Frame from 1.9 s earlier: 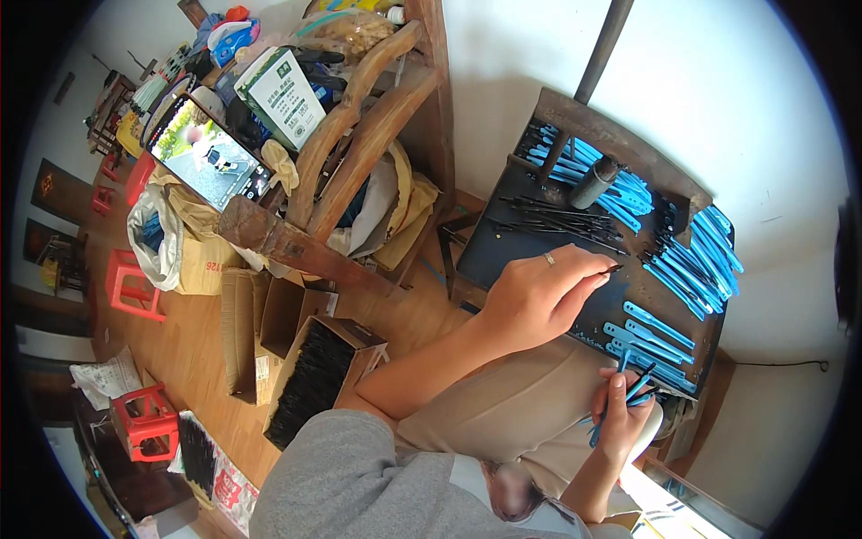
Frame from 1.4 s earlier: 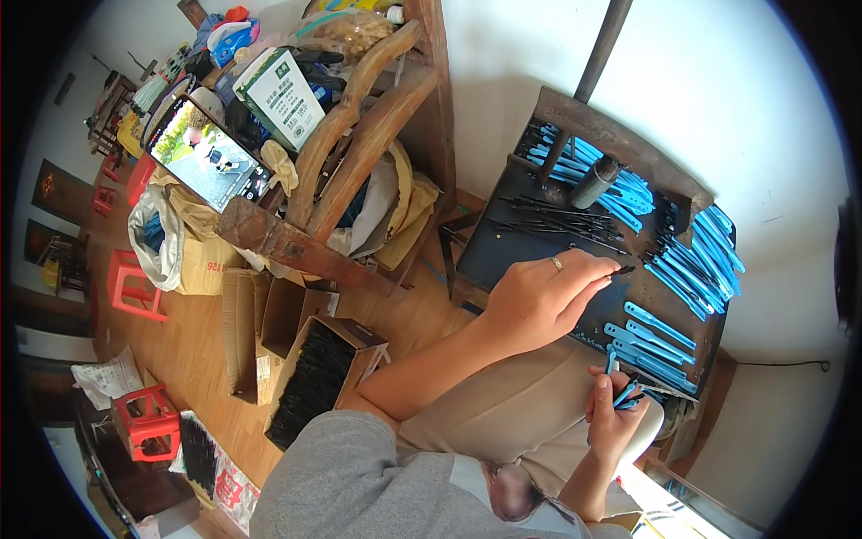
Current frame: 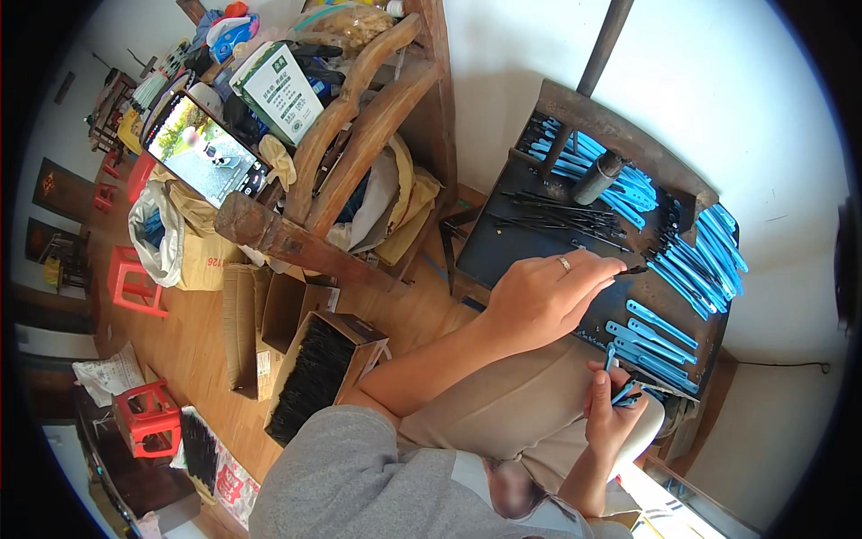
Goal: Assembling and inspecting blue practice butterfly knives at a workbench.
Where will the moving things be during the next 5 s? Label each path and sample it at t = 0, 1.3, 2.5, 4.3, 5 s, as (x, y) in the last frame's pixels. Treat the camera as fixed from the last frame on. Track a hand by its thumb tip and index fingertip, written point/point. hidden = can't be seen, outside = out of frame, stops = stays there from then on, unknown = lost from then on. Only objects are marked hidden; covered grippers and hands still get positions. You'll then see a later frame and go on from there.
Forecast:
bunch of blue and black strips: (622, 389) (611, 385) (587, 399) stops
thin black strip: (632, 271) (626, 257) (624, 249) (630, 265) (630, 267)
left hand: (602, 280)/(617, 264) (601, 268)/(612, 254) (598, 260)/(609, 247) (597, 274)/(614, 254) (595, 276)/(614, 257)
right hand: (600, 370)/(590, 368) (587, 363)/(584, 359) (572, 374)/(579, 365) (567, 377)/(573, 369) (566, 378)/(572, 371)

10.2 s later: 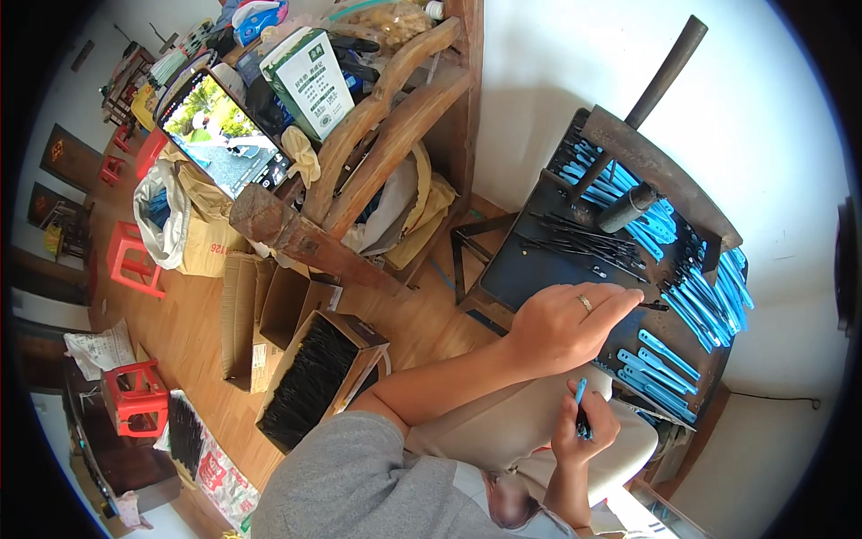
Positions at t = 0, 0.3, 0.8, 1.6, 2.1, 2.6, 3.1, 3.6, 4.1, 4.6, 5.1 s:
thin black strip: (651, 306) (650, 306) (650, 307) (650, 307) (652, 309) (651, 310) (653, 312) (652, 311) (653, 312) (646, 319) (174, 154)

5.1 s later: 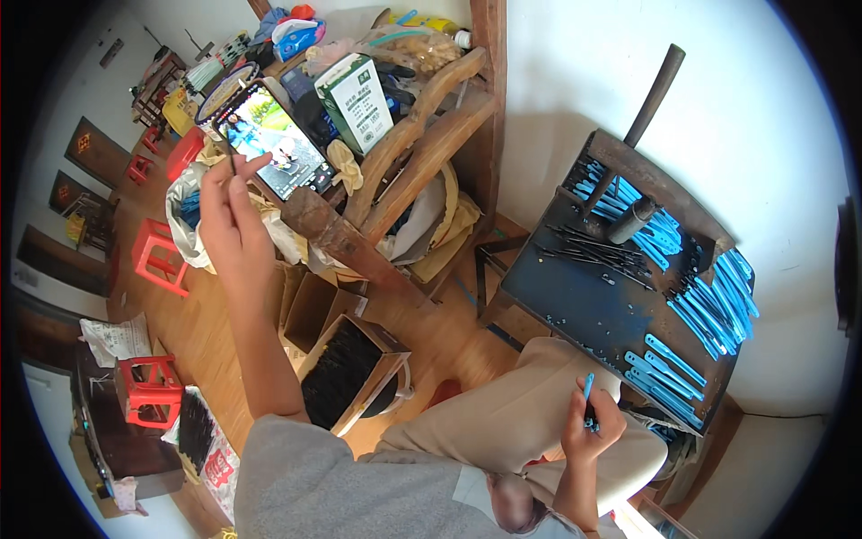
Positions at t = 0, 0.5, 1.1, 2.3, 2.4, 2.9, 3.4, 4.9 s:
thin black strip: (230, 152) (195, 143) (290, 206) (202, 134) (204, 137) (229, 148) (270, 193) (611, 250)
left hand: (229, 179)/(234, 160) (208, 164)/(203, 149) (297, 225)/(303, 203) (218, 156)/(223, 146) (213, 159)/(216, 147) (235, 173)/(240, 156) (274, 209)/(277, 191) (603, 261)/(605, 247)

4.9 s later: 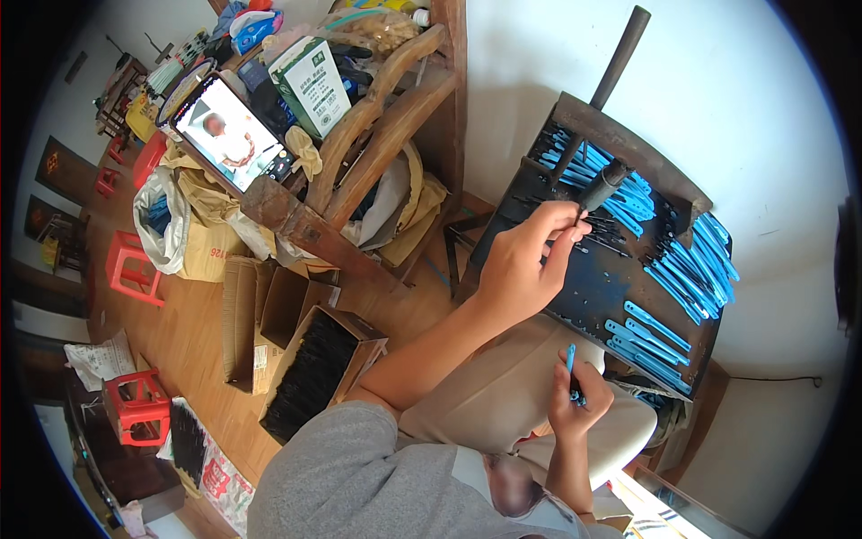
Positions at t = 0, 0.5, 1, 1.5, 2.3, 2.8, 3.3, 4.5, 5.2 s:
bunch of blue and black strips: (575, 387) (574, 386) (577, 389) (575, 390) (574, 394) (632, 391) (658, 295) (665, 289) (733, 363)
thin black strip: (580, 218) (584, 228) (578, 227) (579, 228) (582, 233) (583, 198) (630, 218) (647, 274) hidden
left hand: (573, 230)/(574, 215) (574, 236)/(574, 225) (570, 234)/(571, 228) (573, 236)/(570, 227) (576, 241)/(573, 230) (586, 215)/(588, 208) (626, 234)/(629, 228) (631, 276)/(640, 265) (541, 245)/(557, 237)
right hand: (558, 364)/(563, 356) (557, 363)/(563, 356) (560, 367)/(565, 357) (557, 366)/(564, 358) (559, 368)/(564, 360) (612, 370)/(626, 343) (655, 307)/(665, 264) (647, 284)/(662, 254) (730, 330)/(717, 327)

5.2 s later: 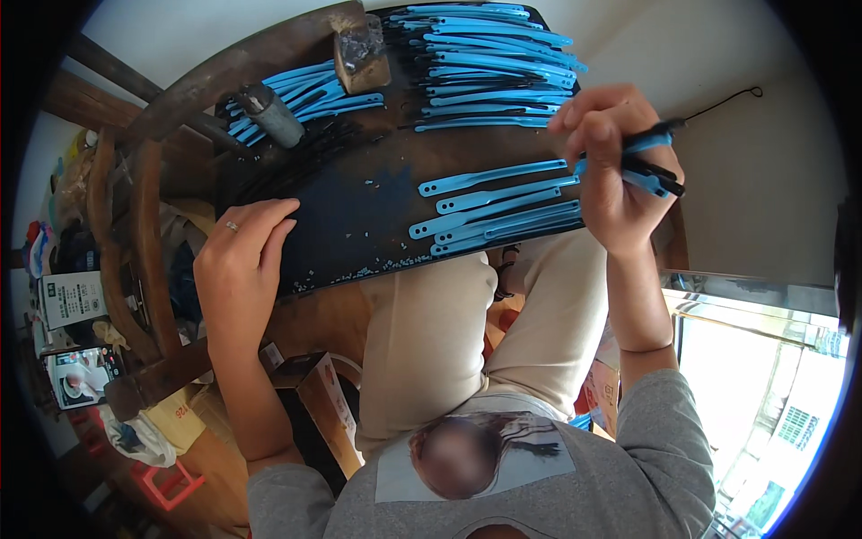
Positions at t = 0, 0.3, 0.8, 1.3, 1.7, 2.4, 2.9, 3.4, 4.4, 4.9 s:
bunch of blue and black strips: (638, 162) (606, 145) (580, 163) (719, 156) (670, 123) (561, 170) (543, 176) (529, 180) stops
blue handle strip with two holes: (492, 175) (492, 175) (492, 181) (592, 146) (585, 125) (511, 133) (495, 149) (478, 156) stops
thin black strip: hidden hidden hidden (325, 165) (341, 175) (342, 161) (332, 164) (334, 162) stops
left hand: (285, 221)/(288, 201) (272, 217)/(275, 193) (269, 217)/(275, 188) (302, 192)/(298, 179) (338, 197)/(327, 183) (344, 186)/(320, 170) (333, 189)/(312, 173) stops
right hand: (594, 119)/(572, 126) (580, 140)/(573, 115) (574, 173)/(573, 160) (680, 156)/(686, 142) (616, 119)/(612, 115) (535, 142)/(516, 119) (523, 158)/(491, 127) (495, 168)/(472, 139) (490, 171)/(471, 144) (482, 165)/(472, 142)

